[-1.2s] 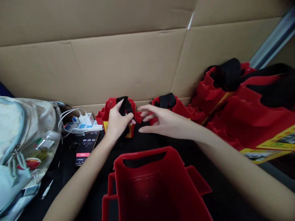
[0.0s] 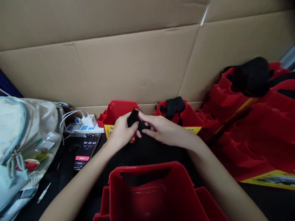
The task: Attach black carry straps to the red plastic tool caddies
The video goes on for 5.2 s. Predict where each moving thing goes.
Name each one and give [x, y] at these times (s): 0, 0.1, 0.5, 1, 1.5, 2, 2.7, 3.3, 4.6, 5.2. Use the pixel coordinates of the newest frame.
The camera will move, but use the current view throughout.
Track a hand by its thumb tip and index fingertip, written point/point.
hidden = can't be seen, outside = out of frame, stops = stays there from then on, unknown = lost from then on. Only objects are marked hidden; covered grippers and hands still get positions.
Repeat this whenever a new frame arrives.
black carry strap with metal rings: [135, 119] [132, 118] [138, 123] [141, 126] [142, 121] [140, 124] [140, 123] [136, 122] [143, 119] [137, 123]
left hand: [139, 122]/[141, 119] [137, 120]/[139, 115] [133, 126]/[140, 119] [136, 129]/[145, 128] [135, 115]/[133, 128] [138, 116]/[136, 124] [142, 118]/[143, 121] [139, 119]/[138, 117] [137, 125]/[138, 124] [136, 122]/[137, 122]
right hand: [144, 129]/[133, 112] [147, 130]/[134, 117] [144, 117]/[137, 111] [145, 119]/[143, 120] [147, 111]/[148, 113] [142, 114]/[142, 118] [141, 124]/[144, 119] [139, 119]/[137, 118] [146, 110]/[148, 110] [142, 121]/[140, 121]

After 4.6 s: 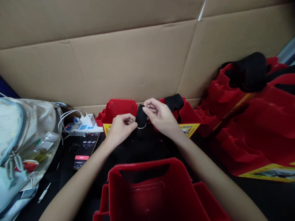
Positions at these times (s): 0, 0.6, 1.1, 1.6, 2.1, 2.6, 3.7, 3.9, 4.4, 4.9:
black carry strap with metal rings: [141, 117] [136, 121] [135, 123] [136, 124] [136, 123] [144, 129] [139, 132] [140, 132] [138, 126] [140, 125]
left hand: [136, 123]/[137, 122] [134, 120]/[136, 120] [135, 122]/[137, 122] [134, 123]/[137, 122] [135, 121]/[136, 121] [137, 128]/[140, 130] [137, 127]/[141, 128] [139, 125]/[143, 127] [132, 121]/[134, 121] [139, 124]/[135, 122]
right hand: [144, 108]/[146, 108] [141, 118]/[139, 119] [140, 122]/[138, 119] [138, 123]/[137, 121] [146, 130]/[142, 125] [153, 113]/[149, 116] [141, 129]/[142, 127] [140, 129]/[141, 123] [139, 123]/[138, 119] [137, 118]/[140, 117]

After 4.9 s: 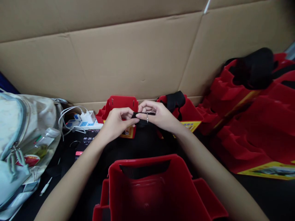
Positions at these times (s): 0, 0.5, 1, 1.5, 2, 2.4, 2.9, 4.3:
red plastic tool caddy: [152, 190] [152, 190] [152, 190] [152, 190] [152, 190] [152, 190] [152, 190] [152, 178]
black carry strap with metal rings: [141, 122] [139, 122] [137, 120] [131, 115] [124, 96] [148, 204] [133, 188] [154, 175]
left hand: [140, 120]/[136, 119] [131, 122]/[129, 116] [131, 118]/[128, 120] [116, 112]/[115, 115] [84, 91]/[93, 92] [139, 185]/[145, 177] [103, 138]/[107, 162] [129, 180]/[133, 191]
right hand: [138, 114]/[141, 113] [145, 117]/[140, 118] [146, 125]/[144, 125] [151, 118]/[150, 117] [180, 93]/[171, 93] [193, 202]/outside [171, 134]/[174, 143] [166, 142]/[157, 121]

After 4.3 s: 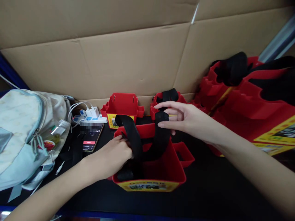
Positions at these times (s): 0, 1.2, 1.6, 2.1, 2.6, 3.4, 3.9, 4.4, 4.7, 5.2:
red plastic tool caddy: [150, 160] [151, 161] [151, 163] [151, 163] [147, 160] [178, 88] [181, 90] [185, 92] stops
black carry strap with metal rings: [150, 146] hidden [149, 136] [149, 130] [182, 72] stops
left hand: [131, 155]/[135, 163] [126, 136]/[133, 127] [137, 122]/[136, 114] [138, 121]/[146, 118] [132, 182]/[145, 166] [125, 158]/[135, 151] [126, 158]/[135, 151] [150, 147]/[152, 136] [135, 151]/[141, 141] [134, 151]/[140, 142]

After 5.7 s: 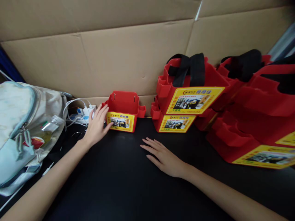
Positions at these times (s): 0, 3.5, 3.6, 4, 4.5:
red plastic tool caddy: [122, 112] [145, 155] stops
black carry strap with metal rings: [65, 149] hidden [91, 58] [140, 111] [112, 115]
right hand: [148, 156]/[141, 147] [158, 120]/[150, 114] [156, 116]/[149, 99] [153, 99]/[150, 93] [150, 98]/[146, 99]

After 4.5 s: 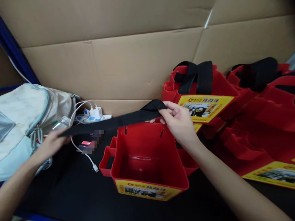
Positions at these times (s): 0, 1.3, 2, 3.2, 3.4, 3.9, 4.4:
red plastic tool caddy: [147, 162] [147, 162] [147, 162] [137, 158] stops
black carry strap with metal rings: [118, 122] [142, 110] [148, 108] [160, 118] [161, 120] [164, 129] [167, 132]
right hand: [154, 105]/[150, 106] [168, 102]/[165, 95] [156, 116]/[152, 106] unknown

